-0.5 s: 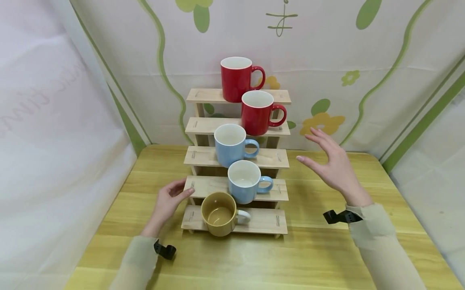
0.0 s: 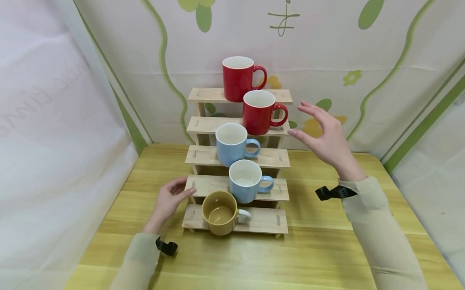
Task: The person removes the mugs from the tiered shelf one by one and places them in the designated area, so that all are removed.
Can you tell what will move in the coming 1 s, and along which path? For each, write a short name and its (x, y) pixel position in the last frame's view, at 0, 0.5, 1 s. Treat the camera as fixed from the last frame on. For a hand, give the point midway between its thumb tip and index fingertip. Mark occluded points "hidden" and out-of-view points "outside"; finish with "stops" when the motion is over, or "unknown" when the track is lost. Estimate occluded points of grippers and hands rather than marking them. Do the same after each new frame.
right hand: (295, 118) (292, 92) (283, 76)

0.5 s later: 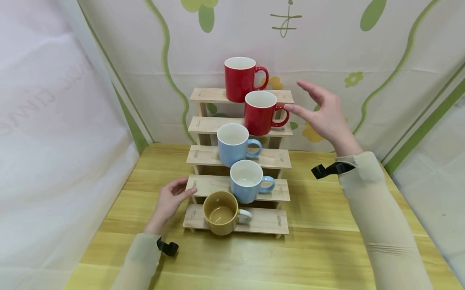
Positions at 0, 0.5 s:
right hand: (294, 92) (285, 77)

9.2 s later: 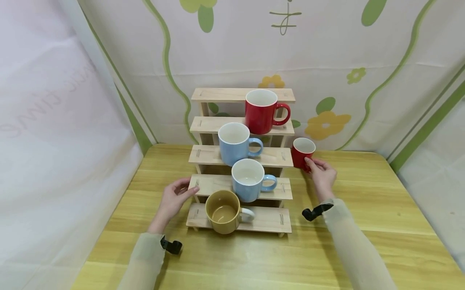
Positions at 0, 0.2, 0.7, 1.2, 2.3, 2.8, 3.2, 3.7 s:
right hand: (309, 159) (309, 159) (319, 137) (308, 116) (289, 112) (287, 107) (283, 106) (280, 103)

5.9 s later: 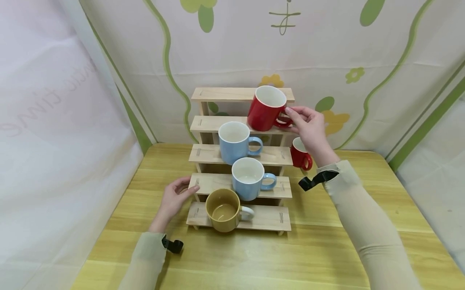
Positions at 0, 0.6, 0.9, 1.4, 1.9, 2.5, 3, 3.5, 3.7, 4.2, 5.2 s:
red mug: (267, 108) (286, 101) (303, 98) (324, 103) (337, 113) (341, 127) (340, 137) (335, 146) (335, 150) (333, 154) (328, 155)
right hand: (286, 108) (309, 103) (325, 102) (348, 107) (360, 118) (364, 132) (361, 142) (353, 151) (351, 153) (347, 157) (339, 159)

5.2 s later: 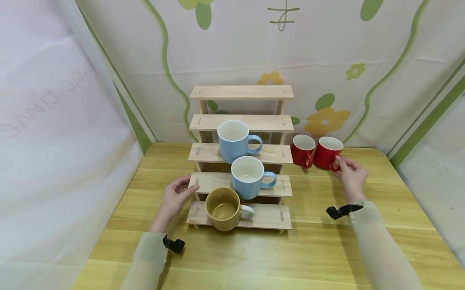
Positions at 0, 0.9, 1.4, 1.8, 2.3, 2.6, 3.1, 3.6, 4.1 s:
right hand: (340, 157) (337, 160) (348, 147) (341, 138) (310, 137) (291, 141) (271, 140) (260, 136) (253, 136)

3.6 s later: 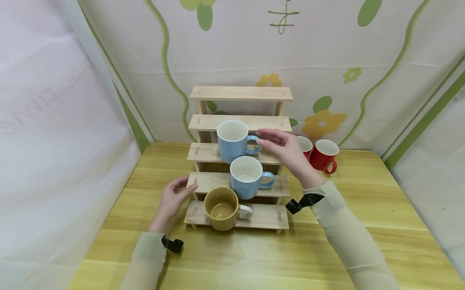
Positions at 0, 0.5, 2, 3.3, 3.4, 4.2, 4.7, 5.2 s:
light blue mug: (233, 142) (233, 141) (236, 141) (252, 130) (257, 128) (301, 132) (322, 140) (346, 142)
right hand: (259, 136) (252, 136) (254, 142) (273, 134) (279, 133) (324, 141) (347, 151) (371, 154)

